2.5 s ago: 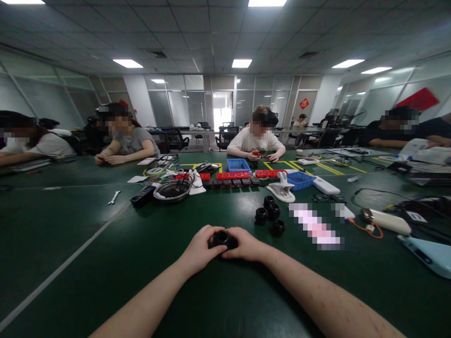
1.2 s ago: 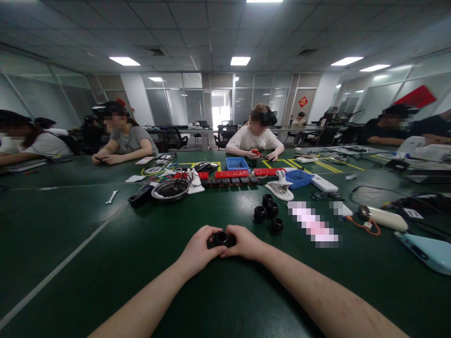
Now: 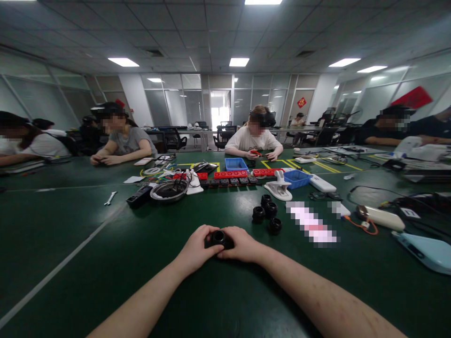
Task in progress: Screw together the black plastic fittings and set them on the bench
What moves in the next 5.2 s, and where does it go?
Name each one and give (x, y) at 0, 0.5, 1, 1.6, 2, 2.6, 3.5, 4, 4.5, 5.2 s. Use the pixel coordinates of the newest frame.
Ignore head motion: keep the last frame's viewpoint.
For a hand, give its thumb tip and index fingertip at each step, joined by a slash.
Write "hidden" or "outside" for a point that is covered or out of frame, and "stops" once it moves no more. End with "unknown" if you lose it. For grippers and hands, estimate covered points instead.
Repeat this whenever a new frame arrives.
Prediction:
black threaded fitting body: (218, 237) (216, 234) (218, 237) (218, 237) (218, 236) (218, 236) (218, 235) (218, 234) (209, 233) hidden
black plastic cap nut: (222, 244) (221, 241) (221, 244) (222, 244) (223, 242) (222, 243) (222, 243) (220, 242) (229, 229) (225, 234)
left hand: (221, 246)/(221, 233) (221, 243)/(218, 231) (220, 247)/(221, 233) (221, 247)/(221, 234) (222, 244)/(218, 233) (222, 246)/(219, 234) (223, 247)/(219, 228) (218, 247)/(217, 238) (215, 240)/(207, 232) unknown
right hand: (219, 257)/(218, 240) (218, 251)/(224, 240) (224, 256)/(221, 243) (221, 256)/(218, 240) (217, 252)/(224, 239) (219, 255)/(224, 242) (220, 250)/(221, 238) (216, 247)/(217, 223) (226, 234)/(226, 222) (223, 240)/(223, 225)

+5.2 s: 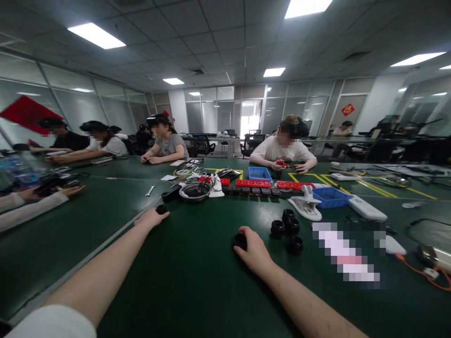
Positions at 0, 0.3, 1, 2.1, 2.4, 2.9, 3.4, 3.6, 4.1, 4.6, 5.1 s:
black plastic cap nut: (240, 241) (242, 239) (237, 240) (158, 204) (148, 202) (153, 203) (158, 200) stops
right hand: (237, 247)/(238, 232) (236, 245)/(240, 224) (251, 231)/(245, 230) (242, 232)/(240, 233) (239, 233)/(239, 237) (237, 236)/(237, 241) (237, 238)/(236, 244) (237, 238)/(237, 244) (237, 239)/(236, 244) (237, 241)/(236, 247) (237, 240)/(234, 235)

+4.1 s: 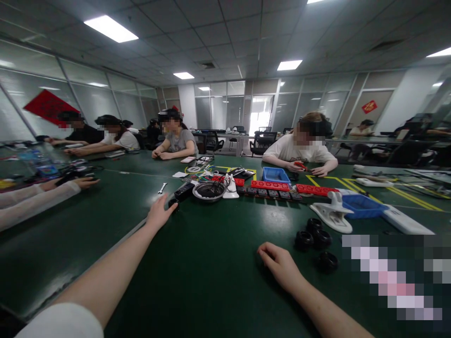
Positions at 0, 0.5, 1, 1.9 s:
left hand: (176, 203)/(166, 194) (180, 197)/(177, 194) (196, 186)/(184, 175) (257, 226)/(267, 235)
right hand: (260, 251)/(259, 256) (259, 253)/(258, 259) (261, 252)/(257, 246) unknown

